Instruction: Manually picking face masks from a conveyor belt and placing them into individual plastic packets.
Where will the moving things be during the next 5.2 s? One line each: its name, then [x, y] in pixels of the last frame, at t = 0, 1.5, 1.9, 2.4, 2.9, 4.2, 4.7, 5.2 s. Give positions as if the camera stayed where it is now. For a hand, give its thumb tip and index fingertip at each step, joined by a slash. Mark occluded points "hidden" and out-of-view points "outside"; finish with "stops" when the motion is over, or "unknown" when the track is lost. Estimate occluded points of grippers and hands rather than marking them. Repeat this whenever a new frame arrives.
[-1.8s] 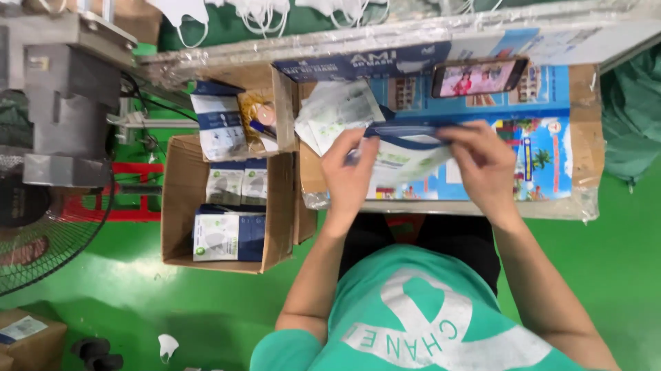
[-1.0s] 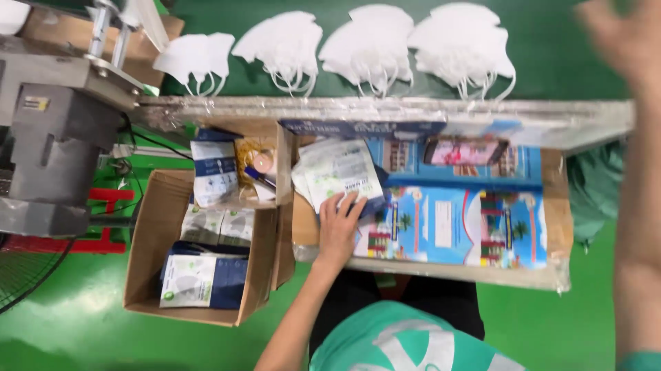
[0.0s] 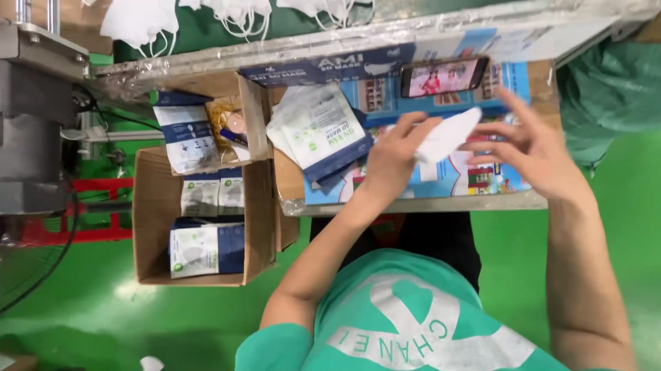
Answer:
stack of white face masks: [448, 136] [422, 165] [425, 133] [364, 154] [387, 151] hidden hidden hidden
white and navy plastic packet: [325, 134] [325, 134] [326, 123] [324, 134] [345, 128] [411, 170] hidden hidden
stack of white face masks: [328, 7] [328, 7] [328, 7] [328, 7] [328, 7] [328, 7] [328, 7] outside
left hand: [418, 144]/[435, 115] [407, 166]/[407, 136] [341, 162]/[342, 150] [347, 153]/[343, 145] [360, 156]/[341, 141] [379, 157]/[375, 156] [339, 170]/[339, 142] [335, 169]/[327, 147]
right hand: [481, 143]/[500, 87] [421, 164]/[418, 141] [432, 134]/[437, 115] [372, 152]/[378, 138] [385, 142]/[387, 128] [441, 139]/[456, 95] unknown

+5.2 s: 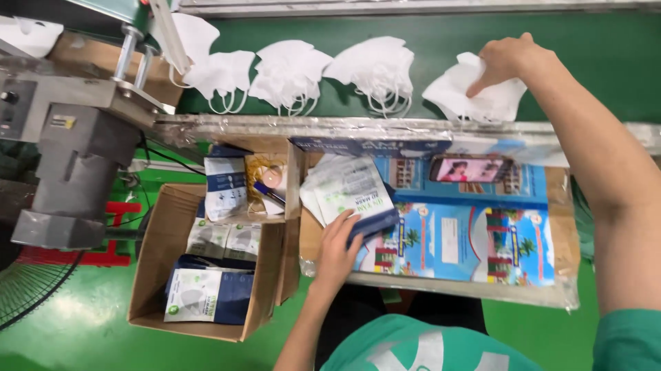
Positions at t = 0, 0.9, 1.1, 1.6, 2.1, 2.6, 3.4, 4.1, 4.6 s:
stack of white face masks: [475, 91] [463, 217] [454, 205] [443, 232] [428, 246] [396, 210] [413, 218] [432, 221] hidden
white and navy plastic packet: [356, 199] [356, 199] [356, 199] [356, 199] [356, 199] [352, 190] [367, 189] [404, 219] [421, 243]
left hand: [362, 236]/[358, 215] [438, 223]/[449, 187] [436, 219]/[439, 181] [430, 233]/[429, 200] [412, 241]/[416, 227] [370, 219]/[375, 208] [379, 215]/[365, 200] [401, 220]/[398, 198] [394, 217]/[392, 213]
right hand: [471, 100]/[485, 71] [450, 228]/[478, 175] [440, 225]/[462, 177] [441, 236]/[458, 203] [432, 242]/[426, 221] [393, 218]/[398, 201] [403, 217]/[405, 204] [441, 232]/[435, 220] [465, 218]/[467, 196]

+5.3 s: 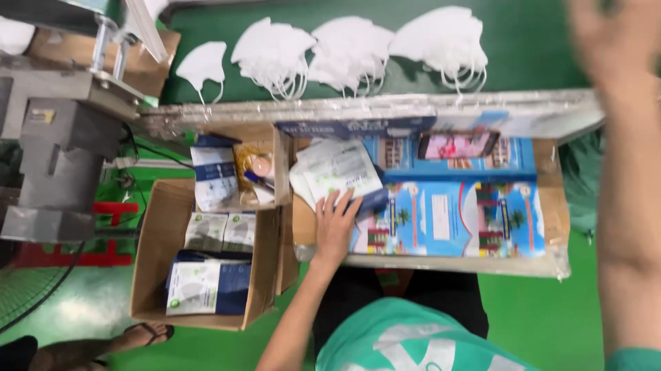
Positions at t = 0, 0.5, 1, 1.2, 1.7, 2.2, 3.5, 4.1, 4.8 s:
white and navy plastic packet: [557, 99] outside stops
stack of white face masks: [442, 41] [463, 38] [457, 195] [441, 203] [443, 225] [444, 211] [462, 190] [462, 170] hidden
white and navy plastic packet: [349, 177] [349, 177] [349, 177] [349, 177] [349, 177] [349, 177] [396, 149] [401, 160] [433, 212]
left hand: [354, 218]/[358, 193] [378, 190]/[377, 168] [432, 199]/[441, 174] [429, 215]/[429, 170] [422, 231]/[422, 178] [423, 219]/[423, 192] [395, 204]/[382, 194] [427, 215]/[430, 208] [438, 233]/[439, 228]
right hand: [560, 15]/[568, 2] [462, 45]/[486, 20] [477, 201]/[497, 157] [430, 221]/[460, 165] [430, 229]/[458, 178] [435, 219]/[438, 198] [426, 189]/[427, 172] [443, 185]/[445, 170] [429, 227]/[425, 209]

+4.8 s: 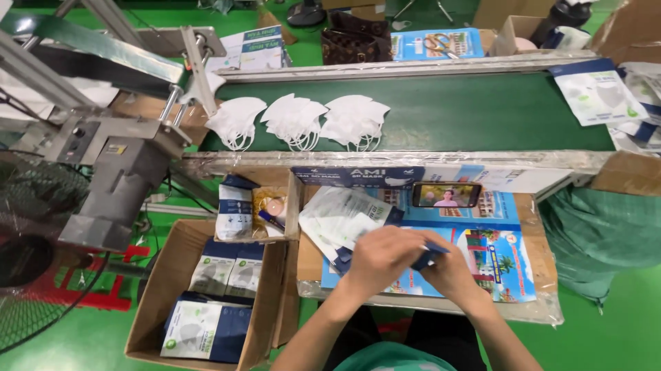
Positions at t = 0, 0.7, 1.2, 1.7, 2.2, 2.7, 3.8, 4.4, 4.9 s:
white and navy plastic packet: [418, 250] [420, 255] [571, 94] hidden hidden hidden hidden hidden hidden
stack of white face masks: [354, 121] [354, 121] [354, 121] [440, 130] [459, 206] [427, 252] [456, 235] [411, 237] [433, 238]
white and navy plastic packet: [356, 218] [356, 218] [356, 218] [356, 218] [356, 218] [356, 218] [374, 229] [376, 219] [397, 217]
left hand: [416, 247]/[416, 242] [385, 237]/[382, 240] [384, 261]/[371, 227] [365, 249]/[362, 228] [445, 219]/[452, 196] [425, 269]/[415, 219] [397, 249]/[399, 243] [388, 235]/[389, 225] [387, 235]/[375, 221]
right hand: [414, 259]/[410, 241] [448, 230]/[465, 195] [574, 124]/[575, 121] [440, 136]/[442, 112] [466, 227]/[465, 205] [423, 264]/[435, 224] [462, 234]/[469, 226] [410, 235]/[413, 229] [423, 231]/[423, 221]

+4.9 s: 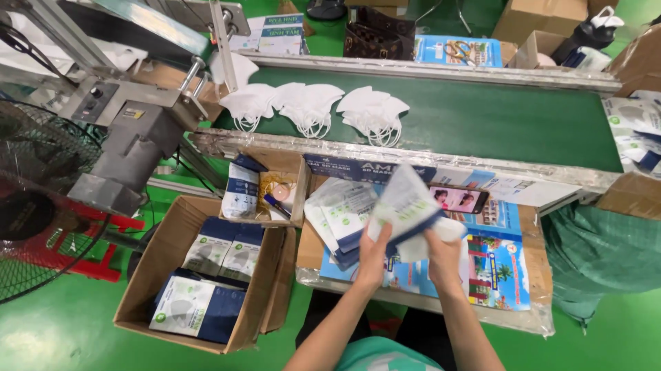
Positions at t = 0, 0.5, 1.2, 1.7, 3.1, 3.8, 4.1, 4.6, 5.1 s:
stack of white face masks: [436, 235] [435, 215] [435, 241] hidden hidden hidden hidden hidden hidden
white and navy plastic packet: [405, 208] [399, 205] [416, 233] [438, 259] hidden hidden hidden hidden hidden
stack of white face masks: [372, 111] [372, 111] [372, 111] [372, 111] [475, 155] [447, 239] [451, 246] [451, 255] [408, 222]
white and navy plastic packet: [349, 216] [349, 216] [349, 216] [349, 216] [349, 216] [349, 216] [349, 216] [349, 216] [362, 205]
left hand: [391, 226]/[380, 212] [393, 228]/[390, 213] [410, 234]/[412, 214] [408, 228]/[407, 225] [479, 209]/[478, 156] [432, 254]/[436, 210] [434, 252]/[438, 203] [431, 256]/[436, 248] [378, 231]/[380, 226]
right hand: [426, 227]/[427, 217] [420, 231]/[415, 224] [432, 247]/[434, 237] [463, 230]/[469, 208] [479, 163]/[492, 145] [438, 254]/[459, 217] [444, 258]/[472, 214] [442, 262]/[442, 241] [415, 222]/[416, 212]

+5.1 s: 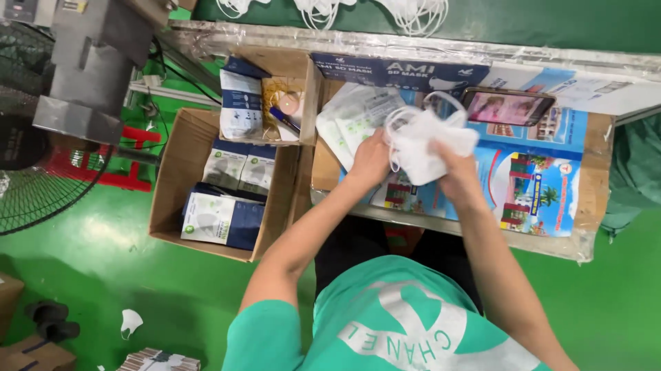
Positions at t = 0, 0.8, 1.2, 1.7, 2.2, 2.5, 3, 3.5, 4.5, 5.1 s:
stack of white face masks: [429, 144] [457, 143] [479, 124] hidden hidden hidden hidden hidden hidden hidden
white and navy plastic packet: [372, 122] [399, 109] [408, 112] [451, 130] [445, 157] [446, 165] outside hidden hidden hidden
stack of white face masks: [413, 10] [413, 10] [413, 10] [413, 10] [413, 10] [413, 10] [413, 10] [413, 10] outside [458, 194]
left hand: [391, 153]/[393, 145] [410, 139]/[393, 122] [426, 146]/[413, 126] [439, 145]/[443, 122] [412, 137]/[415, 134] [435, 142]/[428, 137] [375, 162]/[380, 130] [347, 139]/[343, 115] [437, 118]/[448, 84] [456, 168]/[469, 145]
right hand: [438, 144]/[441, 128] [441, 137]/[446, 120] [440, 141]/[441, 131] [478, 160]/[468, 143] [490, 146]/[501, 116] [492, 139]/[523, 93] outside outside outside [505, 173]/[534, 132]

